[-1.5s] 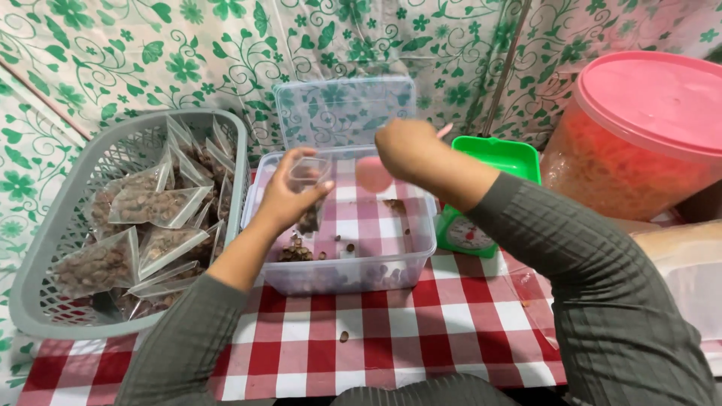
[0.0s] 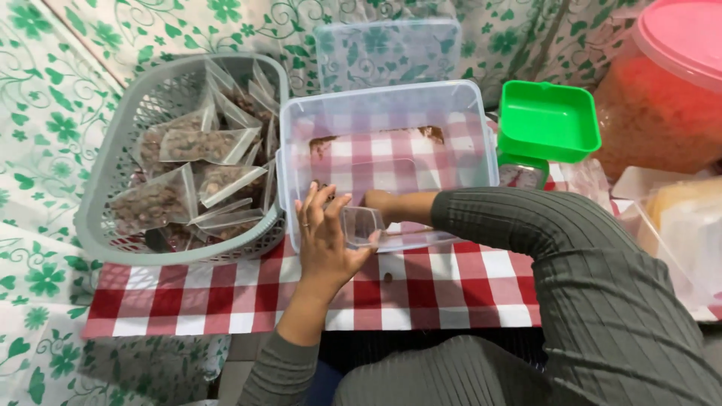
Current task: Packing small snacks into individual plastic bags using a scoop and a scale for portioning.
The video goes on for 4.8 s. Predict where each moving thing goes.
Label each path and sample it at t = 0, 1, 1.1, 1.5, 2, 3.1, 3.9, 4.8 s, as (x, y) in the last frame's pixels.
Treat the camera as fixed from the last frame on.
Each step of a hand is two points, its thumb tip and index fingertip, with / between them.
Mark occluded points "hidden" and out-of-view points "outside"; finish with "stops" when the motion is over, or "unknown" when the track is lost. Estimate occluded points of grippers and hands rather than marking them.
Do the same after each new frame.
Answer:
pink plastic scoop: hidden (384, 150) (396, 139) (430, 100) (415, 88) (411, 91) (381, 220) (381, 220)
small clear bag of brown snacks: (360, 228) (341, 181) (344, 181) (373, 168) (378, 159) (369, 169) (337, 189) (621, 97)
left hand: (379, 236)/(348, 199) (380, 194)/(341, 144) (383, 187)/(345, 138) (406, 170)/(383, 124) (416, 157)/(383, 113) (392, 145)/(363, 124) (394, 216)/(331, 127) (487, 241)/(437, 177)
right hand: (373, 211)/(373, 209) (407, 145)/(403, 142) (420, 133)/(414, 130) (462, 80)/(461, 89) (423, 55)/(418, 47) (431, 55)/(429, 53) (406, 177)/(400, 168) (690, 85)/(695, 98)

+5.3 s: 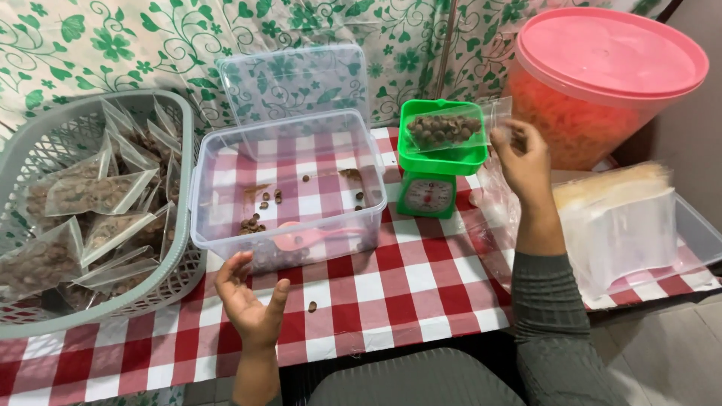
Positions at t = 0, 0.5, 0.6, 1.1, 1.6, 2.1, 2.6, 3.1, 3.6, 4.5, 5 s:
small clear bag of brown snacks: (456, 127) (453, 128) (453, 128) (453, 128) (450, 126) (463, 196) (392, 297) stops
left hand: (282, 281)/(239, 258) (268, 295)/(246, 286) (264, 296)/(254, 292) (253, 303)/(266, 323) (239, 304)/(261, 322) (318, 283)/(323, 290) (388, 298)/(384, 284) (387, 290)/(387, 288) (381, 290)/(381, 288) (381, 293)/(380, 292) (377, 290)/(374, 291)
right hand: (496, 132)/(504, 128) (526, 200)/(539, 186) (526, 202)/(538, 188) (537, 161)/(550, 145) (500, 115)/(498, 117) (521, 185)/(518, 184) (412, 292)/(407, 265) (395, 293)/(396, 267) (390, 294)/(398, 280) (389, 296)/(405, 289) (394, 293)/(407, 279)

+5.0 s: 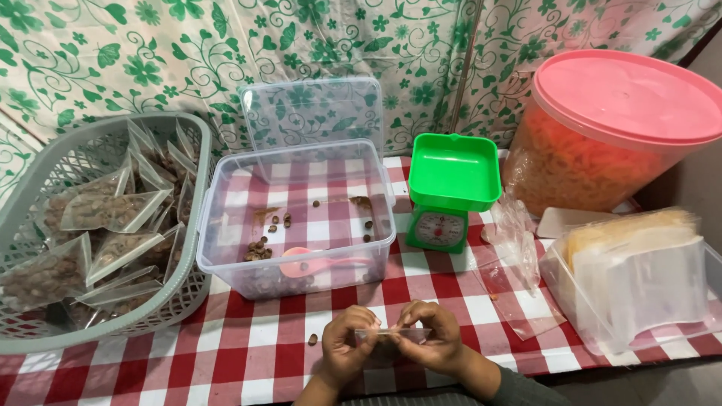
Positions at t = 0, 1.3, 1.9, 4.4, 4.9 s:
small clear bag of brown snacks: (387, 342) (390, 340) (501, 318) (500, 249) (500, 249)
left hand: (376, 333)/(373, 333) (375, 342)/(375, 326) (384, 357)/(381, 333) (368, 317)/(375, 325) (375, 335)/(374, 332)
right hand: (394, 337)/(407, 324) (422, 331)/(418, 315) (534, 313)/(532, 289) unknown

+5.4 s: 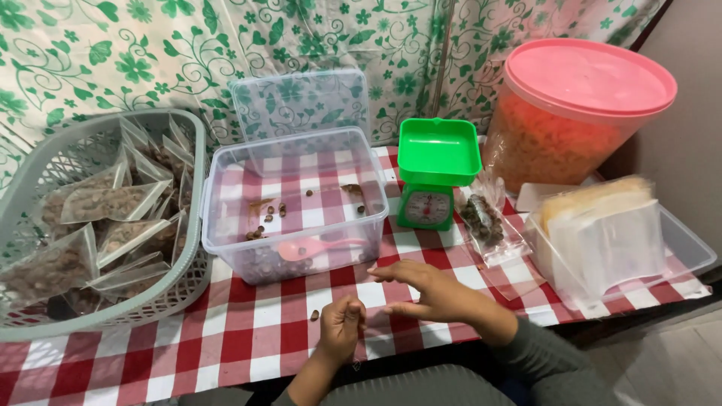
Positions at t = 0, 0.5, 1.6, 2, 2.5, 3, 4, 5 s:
small clear bag of brown snacks: (486, 224) (486, 224) (486, 224) (486, 224) (486, 224) (482, 216) (503, 226) (142, 296)
left hand: (355, 308)/(365, 321) (394, 330)/(407, 300) (336, 253)/(381, 245) (442, 343)/(444, 290) (351, 304)/(354, 291) (323, 309)/(328, 305) (323, 309)/(329, 310) (157, 291)/(125, 270)
right hand: (386, 312)/(371, 273) (402, 272)/(361, 292) (368, 339)/(360, 279) (425, 311)/(381, 262) (517, 230)/(528, 212) (476, 242)/(500, 199) (496, 243)/(518, 203) (417, 279)/(385, 262)

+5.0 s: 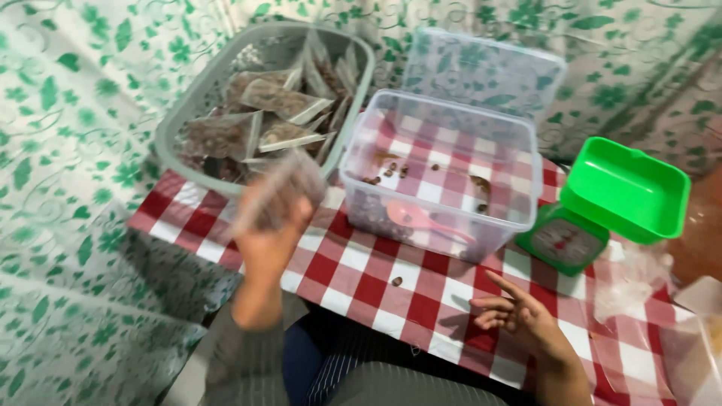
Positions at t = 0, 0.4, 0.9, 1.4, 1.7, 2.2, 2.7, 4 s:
small clear bag of brown snacks: (280, 195) (236, 98) stops
left hand: (308, 199)/(291, 169) (303, 152)/(265, 118) (433, 295)/(427, 296) (451, 322)/(444, 322) (455, 335)/(447, 332) (451, 327)/(433, 332) (432, 323)/(407, 328) (452, 330)/(448, 295)
right hand: (524, 311)/(491, 275) (517, 310)/(496, 277) (500, 311)/(488, 281) (463, 321)/(462, 291) (461, 317)/(462, 292) (468, 313)/(466, 299) (487, 312)/(476, 315) (492, 303)/(484, 297)

